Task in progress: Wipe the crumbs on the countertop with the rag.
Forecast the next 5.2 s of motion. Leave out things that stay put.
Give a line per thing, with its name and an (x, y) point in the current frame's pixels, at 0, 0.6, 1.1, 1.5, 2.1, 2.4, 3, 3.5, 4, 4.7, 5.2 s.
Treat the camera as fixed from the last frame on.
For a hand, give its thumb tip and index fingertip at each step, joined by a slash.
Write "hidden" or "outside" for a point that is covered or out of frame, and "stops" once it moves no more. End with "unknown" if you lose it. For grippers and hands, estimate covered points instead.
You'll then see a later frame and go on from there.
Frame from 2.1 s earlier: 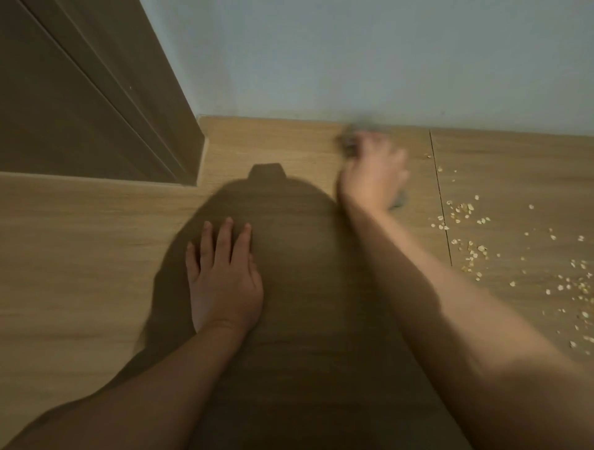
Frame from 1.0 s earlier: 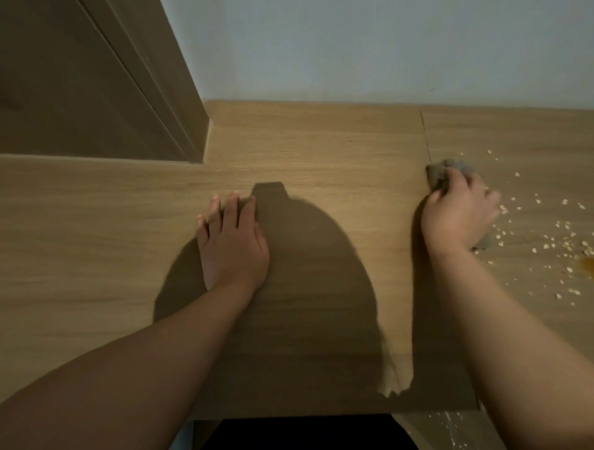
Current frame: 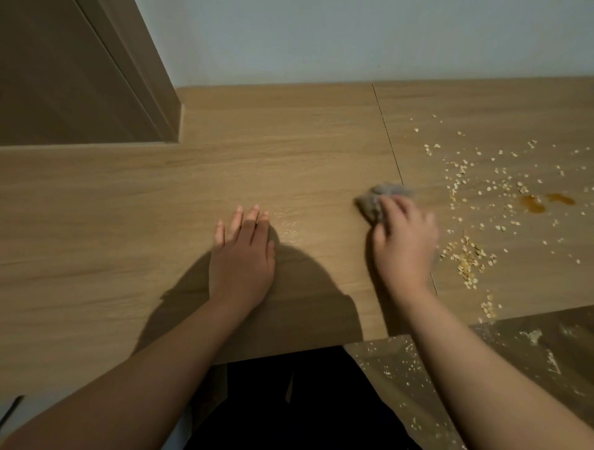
gray rag: (386, 207) (362, 258) (426, 294) (497, 272) (459, 229) (484, 185) (515, 182) (526, 198) (413, 165) (408, 121) (357, 121)
oat crumbs: (469, 218) (469, 218) (469, 218) (520, 227) (564, 229) (558, 221) (546, 197) (537, 201) (526, 207) stops
left hand: (270, 238)/(261, 220) (294, 261)/(282, 228) (374, 287)/(355, 255) (376, 286)/(356, 259) (373, 236)/(351, 209) (369, 235)/(349, 207) (367, 233)/(348, 207) (369, 234)/(350, 207) (356, 181)/(336, 157) stops
right hand: (379, 225)/(382, 197) (358, 282)/(352, 255) (424, 317)/(417, 286) (491, 285)/(489, 251) (456, 240)/(454, 214) (482, 191)/(482, 166) (516, 186)/(517, 164) (529, 204)/(533, 183) (419, 173)/(409, 161) (408, 128)/(404, 109) (361, 134)/(347, 120)

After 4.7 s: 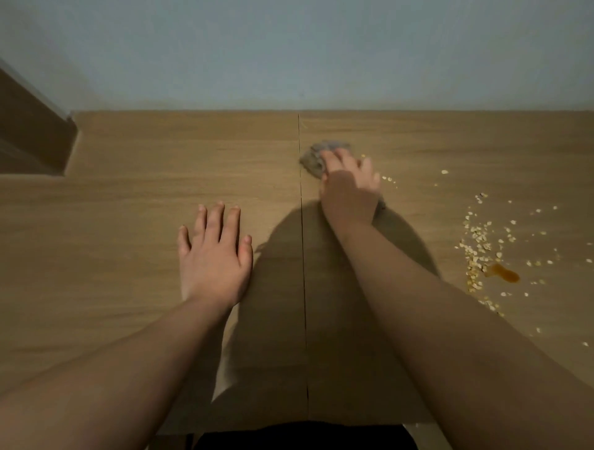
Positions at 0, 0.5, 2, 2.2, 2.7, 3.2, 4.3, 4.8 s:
gray rag: (328, 161) (266, 160) (406, 221) (375, 232) (427, 275) (416, 319) (540, 329) (549, 287)
oat crumbs: (478, 252) (478, 252) (478, 252) (478, 252) (478, 252) (478, 252) (492, 248) (479, 232)
left hand: (245, 231)/(231, 199) (245, 231)/(231, 199) (245, 230)/(233, 200) (247, 232)/(238, 202) (280, 284)/(282, 247) (294, 306)/(299, 264) (356, 331)/(336, 294) (361, 310)/(340, 272)
right hand: (326, 170)/(324, 147) (270, 175)/(255, 157) (407, 231)/(405, 204) (374, 243)/(373, 218) (420, 288)/(429, 259) (407, 336)/(408, 311) (534, 339)/(539, 310) (547, 295)/(550, 268)

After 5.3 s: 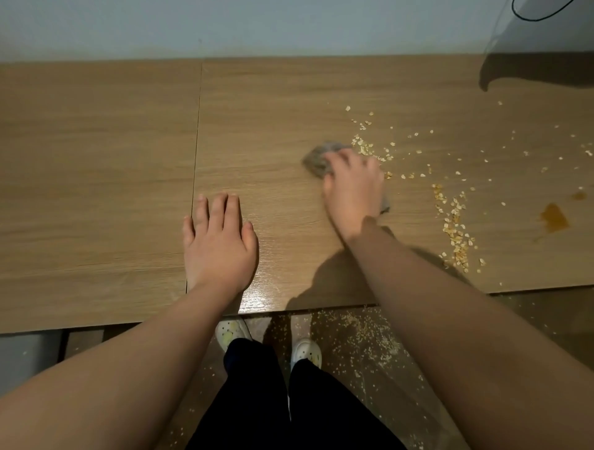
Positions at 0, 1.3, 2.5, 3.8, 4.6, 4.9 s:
gray rag: (331, 163) (382, 191) (293, 149) (255, 202) (341, 160) (301, 176)
oat crumbs: (444, 204) (448, 191) stops
left hand: (243, 220)/(229, 189) (245, 219)/(229, 189) (208, 192)/(209, 175) (167, 230)/(177, 207) (241, 177)/(236, 151) (253, 170)/(243, 144)
right hand: (330, 170)/(328, 149) (370, 201)/(375, 179) (291, 164)/(281, 142) (257, 212)/(246, 196) (342, 169)/(338, 145) (309, 191)/(300, 178)

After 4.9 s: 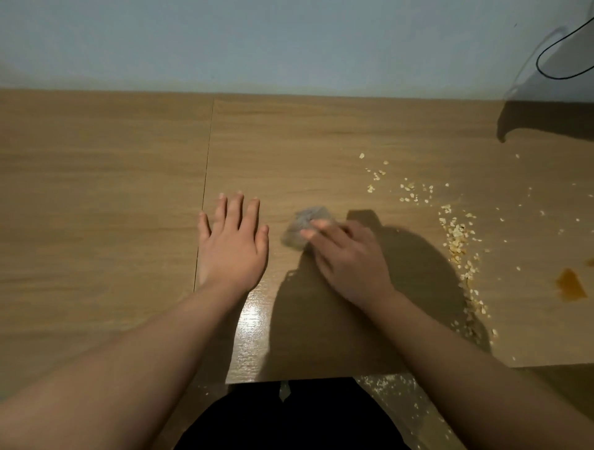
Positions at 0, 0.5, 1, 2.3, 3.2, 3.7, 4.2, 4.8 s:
gray rag: (311, 229) (290, 172) (308, 165) (417, 242) (445, 302) (507, 314) (532, 296) (507, 251)
oat crumbs: (459, 243) (459, 243) (459, 243) (466, 257) (463, 258) (455, 242) (448, 230) (527, 252)
left hand: (262, 222)/(252, 191) (259, 220)/(251, 193) (258, 220)/(252, 192) (259, 226)/(260, 198) (355, 305)/(339, 265) (355, 305)/(340, 265) (366, 292)/(335, 260) (367, 288)/(336, 255)
right hand: (319, 246)/(310, 232) (295, 186)/(283, 173) (306, 184)/(301, 166) (408, 247)/(421, 222) (436, 318)/(436, 283) (489, 325)/(505, 288) (516, 307)/(538, 277) (497, 263)/(513, 233)

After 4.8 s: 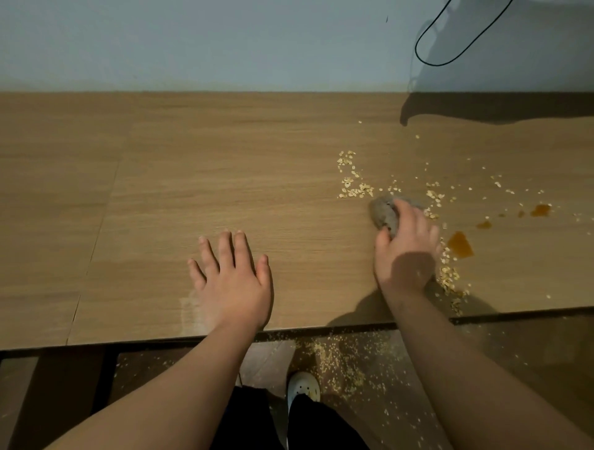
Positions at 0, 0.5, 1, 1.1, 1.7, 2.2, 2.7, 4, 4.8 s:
gray rag: (394, 214) (392, 194) (386, 163) (371, 159) (377, 152) (385, 199) (380, 241) (382, 185) (318, 117)
left hand: (259, 252)/(233, 224) (254, 230)/(237, 210) (257, 210)/(246, 185) (257, 210)/(245, 185) (256, 208)/(245, 183) (258, 207)/(247, 186) (291, 239)/(282, 209) (276, 167)/(264, 145) (279, 156)/(266, 141)
right hand: (387, 226)/(399, 198) (385, 205)/(390, 184) (385, 173)/(391, 152) (360, 172)/(361, 149) (375, 161)/(377, 142) (378, 221)/(376, 199) (375, 267)/(369, 243) (382, 195)/(379, 177) (321, 125)/(310, 108)

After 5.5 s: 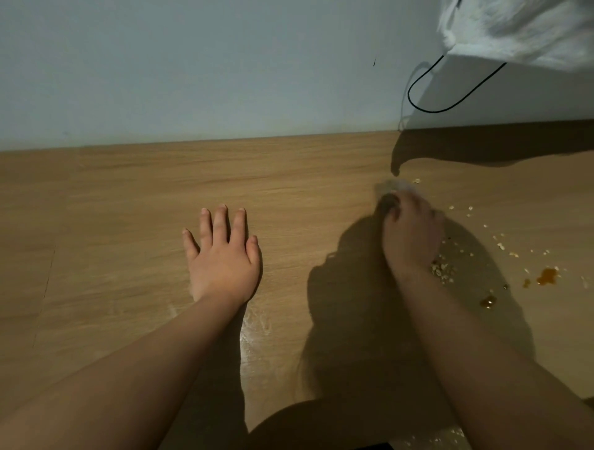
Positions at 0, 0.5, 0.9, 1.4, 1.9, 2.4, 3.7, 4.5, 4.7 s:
gray rag: (398, 199) (401, 245) (356, 265) (374, 306) (417, 355) (465, 345) outside (560, 265) (570, 250)
oat crumbs: (444, 269) (456, 298) (456, 298) (456, 298) (456, 298) (466, 297) (472, 305) stops
left hand: (249, 233)/(237, 203) (249, 236)/(238, 206) (257, 246)/(259, 218) (303, 294)/(293, 258) (350, 337)/(338, 299) (360, 347)/(345, 309) (424, 267)/(408, 236) (409, 257)/(381, 232) (407, 258)/(381, 232)
right hand: (396, 205)/(401, 189) (396, 256)/(400, 239) (353, 287)/(356, 266) (370, 331)/(368, 307) (417, 383)/(409, 352) (466, 364)/(459, 332) outside (551, 266)/(551, 237) (573, 251)/(570, 227)

